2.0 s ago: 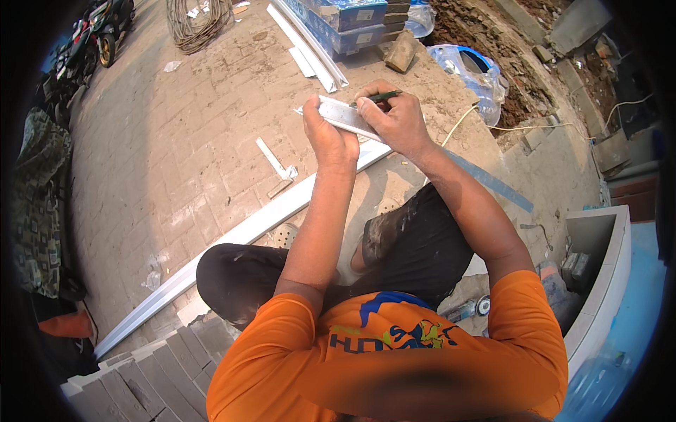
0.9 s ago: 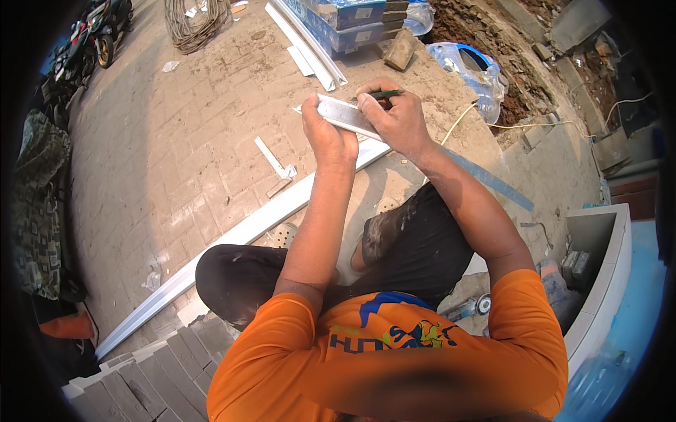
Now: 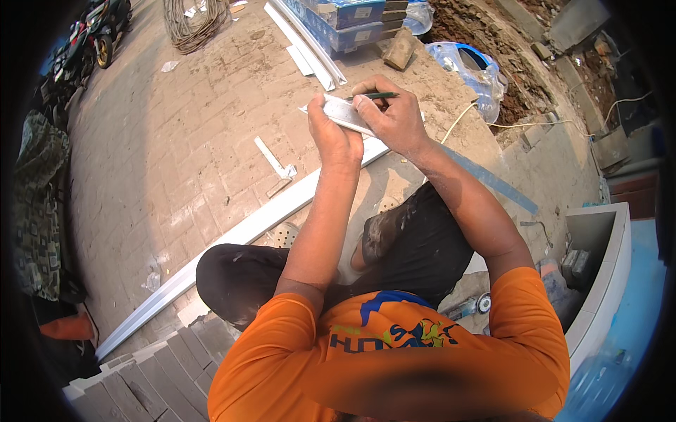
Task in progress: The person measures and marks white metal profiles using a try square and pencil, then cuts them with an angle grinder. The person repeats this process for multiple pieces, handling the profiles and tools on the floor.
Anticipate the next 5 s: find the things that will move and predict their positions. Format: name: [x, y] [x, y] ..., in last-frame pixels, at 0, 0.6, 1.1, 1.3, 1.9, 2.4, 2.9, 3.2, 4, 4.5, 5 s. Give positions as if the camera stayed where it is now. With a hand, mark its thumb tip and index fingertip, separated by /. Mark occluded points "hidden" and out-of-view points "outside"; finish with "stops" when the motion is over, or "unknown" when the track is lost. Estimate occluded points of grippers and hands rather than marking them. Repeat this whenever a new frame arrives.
right hand: [359, 101]/[357, 93] [363, 99]/[360, 94] [370, 93]/[363, 86] [369, 93]/[362, 86] [368, 94]/[361, 86] [369, 93]/[362, 87] [370, 95]/[364, 88] [366, 99]/[361, 93] [367, 97]/[365, 93] [360, 100]/[358, 95] [360, 101]/[359, 96]

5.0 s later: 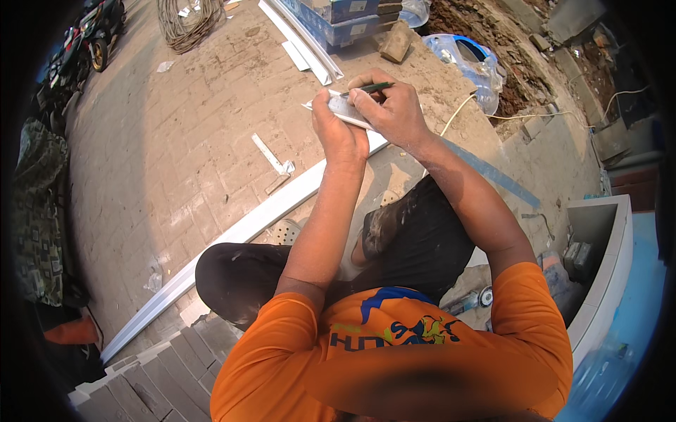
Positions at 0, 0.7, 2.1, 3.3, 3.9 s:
short white metal profile: [352, 113] [353, 114] [329, 142] [228, 126] [203, 114]
metal try square: [272, 159] [272, 159] [272, 159] [272, 159] [260, 144]
left hand: [319, 92]/[333, 87] [318, 92]/[334, 85] [316, 102]/[331, 114] [226, 117]/[227, 126] [201, 116]/[205, 112]
right hand: [355, 95]/[354, 90] [359, 87]/[355, 84] [379, 184]/[379, 182] [338, 155]/[334, 147] [270, 156]/[275, 152]

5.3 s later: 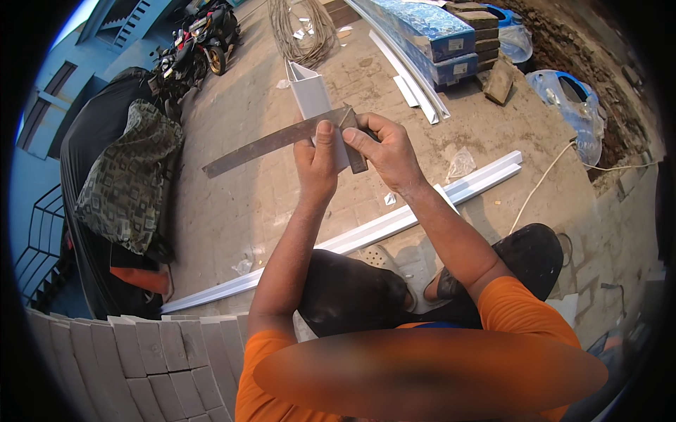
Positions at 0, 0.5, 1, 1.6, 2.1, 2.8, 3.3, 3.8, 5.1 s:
short white metal profile: [316, 113] [317, 116] [322, 118] [332, 116] [329, 117] [319, 125] [325, 117] [323, 123] [403, 165]
dark green pencil: hidden [376, 116] [372, 111] [362, 121] [374, 113] [369, 117] [366, 120] [365, 135] [438, 151]
metal try square: [296, 133] [287, 137] [288, 141] [291, 145] [295, 145] [294, 119] [331, 115] [332, 113] [402, 187]
left hand: [323, 122]/[336, 131] [319, 124]/[338, 135] [324, 127]/[341, 146] [336, 129]/[347, 126] [333, 130]/[342, 122] [324, 128]/[319, 119] [319, 123]/[319, 110] [339, 132]/[326, 109] [398, 181]/[390, 164]
right hand: [348, 131]/[344, 133] [359, 112]/[355, 97] [360, 110]/[348, 108] [346, 122]/[341, 120] [359, 114]/[356, 113] [352, 120]/[350, 123] [346, 121]/[356, 111] [353, 130]/[341, 119] [427, 167]/[418, 151]

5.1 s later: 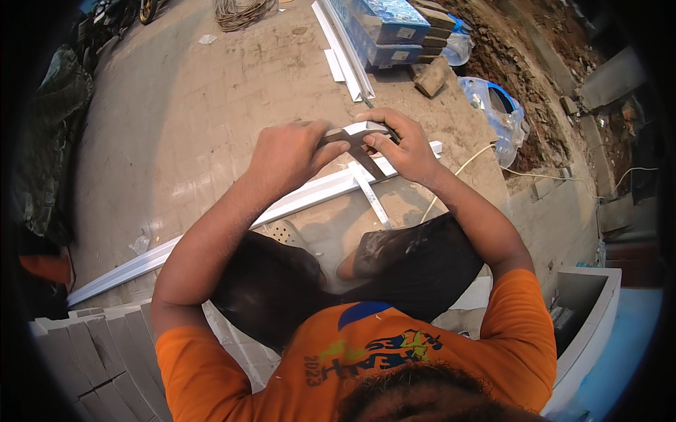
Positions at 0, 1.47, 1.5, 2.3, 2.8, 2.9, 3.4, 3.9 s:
short white metal profile: [343, 133] [350, 133] [350, 133] [330, 145] [331, 140] [332, 144] [367, 135] [344, 175]
dark green pencil: [384, 124] [382, 126] [382, 125] [379, 133] [391, 124] [407, 101] hidden hidden
metal try square: [360, 154] [341, 146] [341, 146] [345, 129] [351, 133] [349, 134] [314, 171] [284, 195]
left hand: [335, 150]/[327, 130] [337, 154]/[336, 135] [337, 154]/[336, 135] [331, 129]/[325, 127] [330, 130]/[324, 128] [329, 134]/[323, 130] [301, 163]/[296, 166] [343, 148]/[343, 139]
right hand: [370, 139]/[362, 121] [368, 137]/[360, 114] [368, 136]/[360, 114] [365, 133]/[364, 122] [377, 125]/[375, 112] [385, 110]/[385, 94] [395, 112]/[390, 110] [362, 131]/[356, 135]

